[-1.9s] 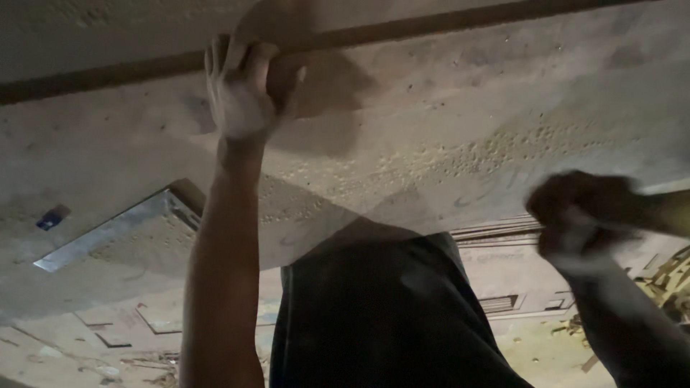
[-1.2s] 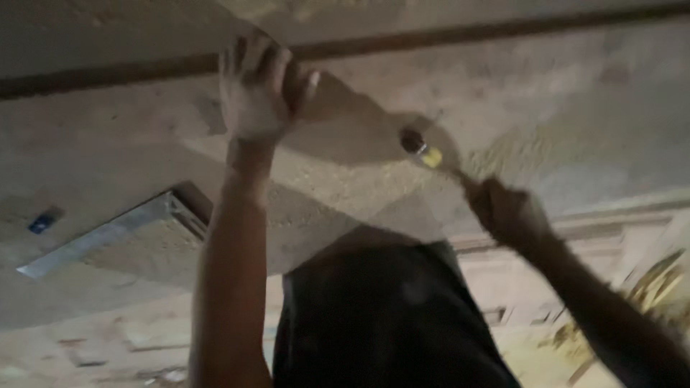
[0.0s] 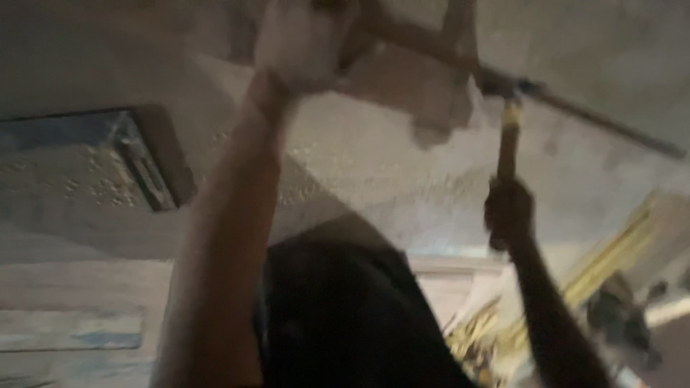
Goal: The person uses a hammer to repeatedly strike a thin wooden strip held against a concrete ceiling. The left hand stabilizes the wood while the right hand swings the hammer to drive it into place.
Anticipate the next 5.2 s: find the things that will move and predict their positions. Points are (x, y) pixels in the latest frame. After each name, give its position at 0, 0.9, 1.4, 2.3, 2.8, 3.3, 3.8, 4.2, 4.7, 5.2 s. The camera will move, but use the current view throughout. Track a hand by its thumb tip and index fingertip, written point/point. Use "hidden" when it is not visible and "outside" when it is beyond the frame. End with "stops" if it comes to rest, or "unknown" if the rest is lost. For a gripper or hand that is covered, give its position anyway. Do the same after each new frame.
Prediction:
hammer with yellow-taped wooden handle: (508, 151) (464, 150) (522, 140) (522, 243) (436, 183) (451, 150) (483, 110) (503, 101) (489, 125) (482, 128)
right hand: (489, 181)/(492, 194) (449, 184)/(459, 190) (477, 202)/(466, 213) (444, 204)/(445, 197) (416, 203)/(418, 189) (456, 157)/(471, 158) (504, 158)/(530, 157) (505, 151)/(524, 154) (495, 177)/(504, 179) (472, 169)/(483, 178)

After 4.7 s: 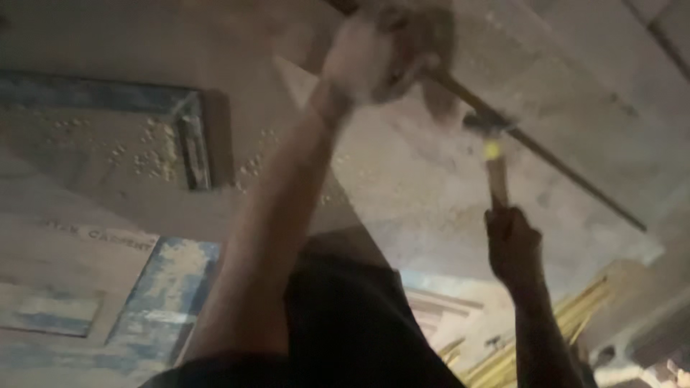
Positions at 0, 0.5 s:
left hand: (432, 53)/(405, 51) (421, 57)/(422, 44)
right hand: (495, 219)/(503, 222) (474, 209)/(482, 218)

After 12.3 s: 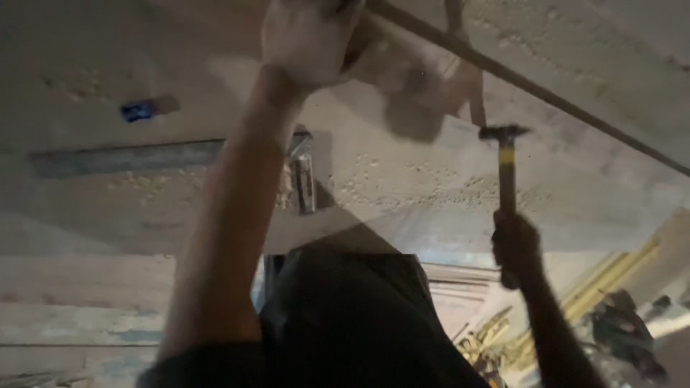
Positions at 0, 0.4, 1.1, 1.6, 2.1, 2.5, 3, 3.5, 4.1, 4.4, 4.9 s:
hammer with yellow-taped wooden handle: (507, 189) (437, 249) (422, 249) (436, 241) (483, 180) (486, 147) (484, 160) (469, 178) (451, 191) (482, 199) (463, 210)
left hand: (357, 49)/outside (364, 115)/(372, 40) (387, 135)/(412, 94) (373, 126)/(399, 89) (353, 108)/(367, 34) (373, 126)/(372, 48) (370, 123)/(372, 45) (363, 120)/(375, 36) (369, 119)/(370, 44) (387, 144)/(418, 92) (377, 119)/(420, 98)
right hand: (501, 218)/(500, 230) (432, 271)/(426, 284) (412, 273)/(403, 285) (430, 267)/(421, 278) (471, 220)/(477, 222) (487, 188)/(493, 193) (490, 202)/(497, 204) (466, 207)/(478, 210) (442, 227)/(441, 237) (453, 235)/(444, 249) (440, 243)/(430, 255)

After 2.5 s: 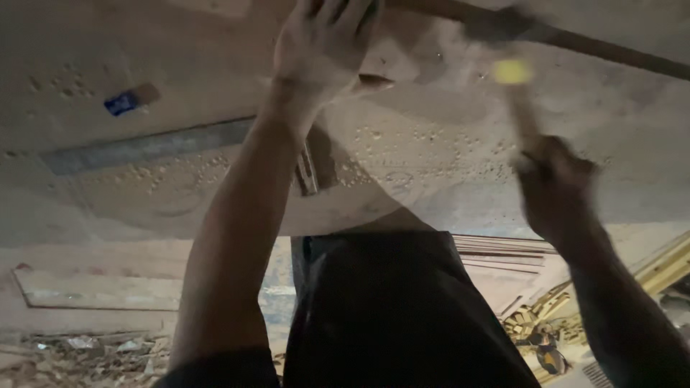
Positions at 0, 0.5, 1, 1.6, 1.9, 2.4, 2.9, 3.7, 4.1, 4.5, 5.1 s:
hammer with yellow-taped wooden handle: (520, 102) (520, 119) (505, 142) (479, 158) (512, 167) (491, 180) (472, 130) (429, 146) (426, 140) (399, 149) (583, 204)
left hand: (383, 91)/outside (378, 88)/outside (371, 85)/outside (379, 84)/outside (402, 110)/(433, 44) (391, 82)/(437, 51) (390, 94)/(394, 8) (334, 83)/(335, 3) (325, 74)/outside (327, 72)/outside (336, 85)/outside
right hand: (521, 153)/(530, 158) (528, 169)/(537, 171) (502, 175)/(517, 179) (469, 200)/(468, 212) (476, 211)/(465, 226) (462, 220)/(452, 233) (451, 173)/(456, 185) (433, 193)/(408, 202) (425, 194)/(421, 198) (426, 190)/(438, 187) (498, 204)/(500, 200)

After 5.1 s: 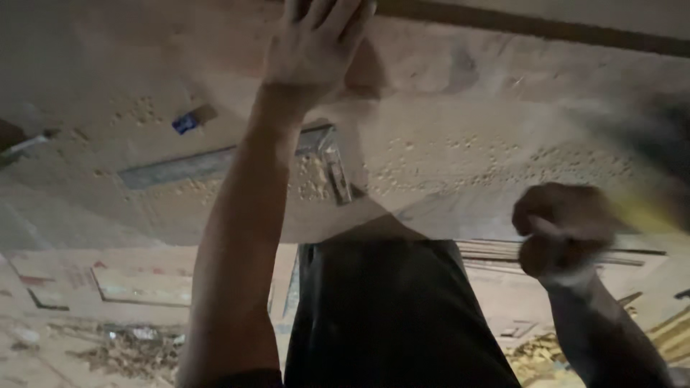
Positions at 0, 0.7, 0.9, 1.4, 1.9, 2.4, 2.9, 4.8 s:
hammer with yellow-taped wooden handle: (631, 210) (537, 104) (468, 106) (444, 133) (548, 133) (569, 126) (433, 113) (489, 150)
left hand: (367, 95)/(366, 4) (383, 91)/outside (379, 82)/outside (362, 96)/(356, 1) (357, 100)/(349, 4) (355, 107)/(342, 9) (359, 97)/(343, 3) (383, 105)/outside
right hand: (535, 210)/(538, 205) (508, 161)/(487, 175) (474, 161)/(463, 177) (475, 176)/(449, 173) (501, 184)/(464, 183) (488, 177)/(446, 180) (464, 166)/(441, 172) (482, 191)/(488, 196)

